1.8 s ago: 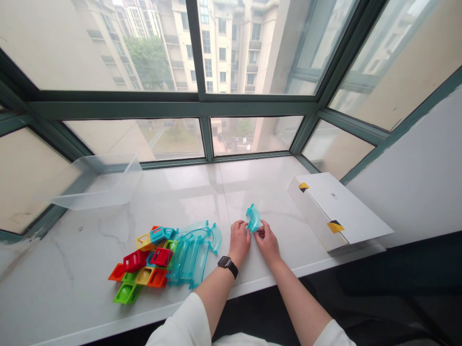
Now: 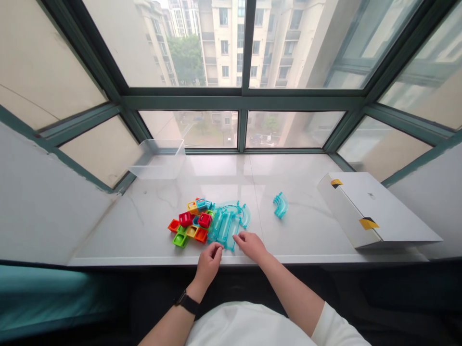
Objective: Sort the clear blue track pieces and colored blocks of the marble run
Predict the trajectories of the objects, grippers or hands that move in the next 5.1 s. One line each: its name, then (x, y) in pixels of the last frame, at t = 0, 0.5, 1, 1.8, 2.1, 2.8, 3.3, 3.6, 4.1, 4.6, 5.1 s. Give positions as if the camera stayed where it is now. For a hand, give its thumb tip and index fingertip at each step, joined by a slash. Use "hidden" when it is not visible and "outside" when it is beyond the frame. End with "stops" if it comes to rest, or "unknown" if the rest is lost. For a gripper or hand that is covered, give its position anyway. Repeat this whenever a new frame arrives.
clear blue straight track piece: (233, 233) (234, 232) (234, 229) (234, 224) (248, 221) (256, 237) (254, 236) (256, 238) (243, 217) (282, 214) (302, 206)
left hand: (221, 248)/(223, 251) (221, 246)/(222, 239) (233, 248)/(233, 247) (234, 239)/(232, 249) (243, 238)/(241, 248) (250, 249)/(248, 258) (247, 247)/(245, 258) (250, 249)/(247, 260) (244, 234)/(246, 238) (286, 236)/(288, 230) (268, 244)/(272, 239)
right hand: (234, 237)/(240, 247) (238, 238)/(237, 244) (235, 244)/(236, 245) (238, 248)/(236, 244) (247, 233)/(247, 240) (256, 216)/(254, 225) (253, 218)/(252, 228) (263, 212)/(255, 232) (255, 245)/(253, 228) (285, 235)/(285, 224) (302, 216)/(302, 211)

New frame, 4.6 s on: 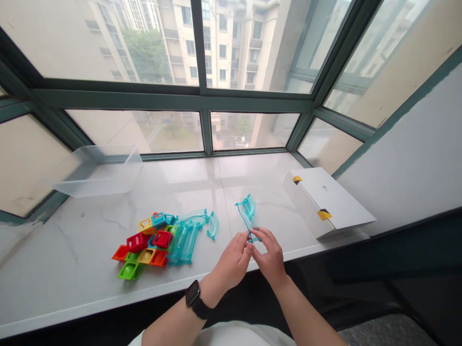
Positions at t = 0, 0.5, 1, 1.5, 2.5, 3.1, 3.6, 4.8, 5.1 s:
clear blue straight track piece: (248, 221) (269, 207) (264, 206) stops
left hand: (252, 245)/(255, 236) (238, 254)/(243, 246) (237, 253)/(243, 246) (237, 254)/(243, 247) (234, 255)/(241, 248) (218, 259)/(226, 257) stops
right hand: (252, 243)/(252, 231) (270, 217)/(271, 212) (265, 217)/(265, 212) (265, 219)/(265, 214) (265, 233)/(264, 226) (207, 229)/(206, 215) (202, 227)/(199, 225) (216, 227)/(213, 225) (212, 227)/(210, 223)

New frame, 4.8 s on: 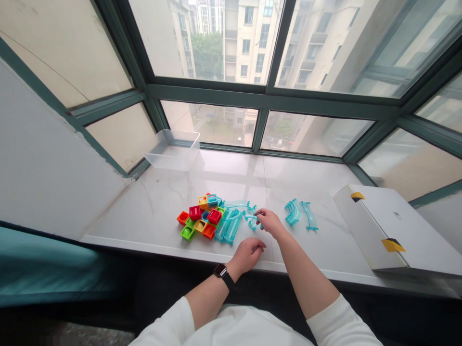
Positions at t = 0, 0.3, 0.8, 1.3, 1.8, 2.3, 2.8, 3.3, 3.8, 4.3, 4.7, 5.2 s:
clear blue curved track piece: (252, 219) (254, 218) (261, 219) (265, 221) (270, 234) (256, 210) (284, 218) (322, 209) (304, 206) (298, 205) stops
left hand: (258, 248)/(266, 249) (259, 249)/(266, 249) (259, 233)/(256, 225) (255, 233)/(259, 234) (262, 240)/(262, 245) (252, 221)/(253, 229) (279, 231)/(283, 231) (290, 227)/(287, 213) (293, 221)/(289, 210) stops
right hand: (258, 219)/(255, 217) (259, 217)/(256, 213) (259, 224)/(260, 216) (263, 222)/(269, 234) (272, 215)/(274, 239) (258, 242)/(256, 226) (285, 242)/(279, 237) (318, 229)/(313, 225) (299, 217)/(296, 215) stops

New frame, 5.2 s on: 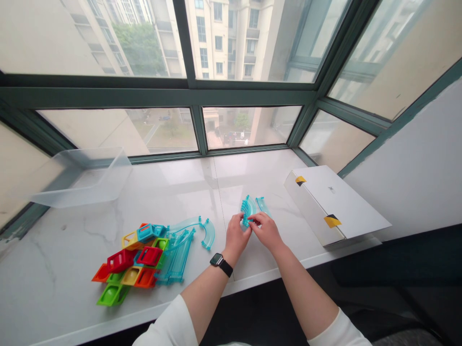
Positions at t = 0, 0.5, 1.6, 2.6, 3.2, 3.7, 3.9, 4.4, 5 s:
clear blue curved track piece: (179, 240) (179, 240) (179, 240) (179, 240) (179, 240) (179, 240) (179, 240) (183, 243) (205, 251)
left hand: (249, 225)/(245, 215) (249, 225)/(245, 213) (249, 226)/(246, 215) (248, 227)/(245, 215) (220, 272)/(223, 265) (199, 285)/(200, 294) (198, 286)/(196, 302) (198, 285)/(197, 300) (185, 287)/(198, 273)
right hand: (252, 223)/(247, 220) (252, 223)/(248, 220) (253, 224)/(254, 225) (253, 226)/(254, 227) (241, 252)/(239, 252) (207, 264)/(203, 261) (198, 259)/(193, 252) (187, 254)/(180, 251) (211, 263)/(208, 260)

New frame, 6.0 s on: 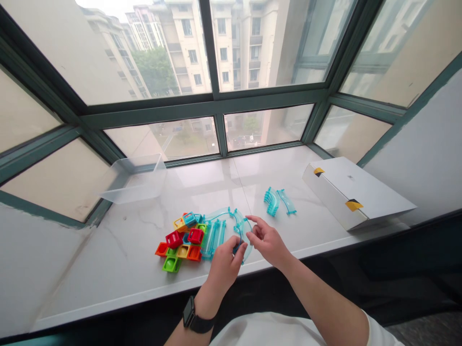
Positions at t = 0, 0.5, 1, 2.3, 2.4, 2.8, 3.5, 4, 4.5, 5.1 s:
clear blue curved track piece: (247, 236) (248, 240) (237, 230) (280, 193) (278, 193) (274, 194) stops
left hand: (246, 243)/(241, 253) (248, 242)/(242, 257) (238, 232)/(239, 249) (272, 211)/(267, 202) stops
right hand: (249, 233)/(246, 219) (247, 225)/(244, 224) (246, 237)/(243, 217) (284, 206)/(282, 204) (280, 205)/(278, 204) stops

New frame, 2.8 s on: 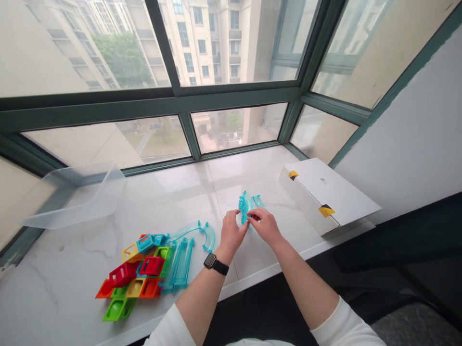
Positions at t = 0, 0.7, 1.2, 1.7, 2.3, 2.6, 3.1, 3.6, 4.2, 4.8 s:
right hand: (250, 218)/(247, 216) (250, 219)/(247, 217) (251, 220)/(247, 216) (252, 219)/(248, 216) (252, 219)/(248, 217) (252, 218)/(248, 216) (252, 219)/(247, 216) (252, 218)/(247, 216) (256, 225)/(258, 219) (253, 227)/(255, 222)

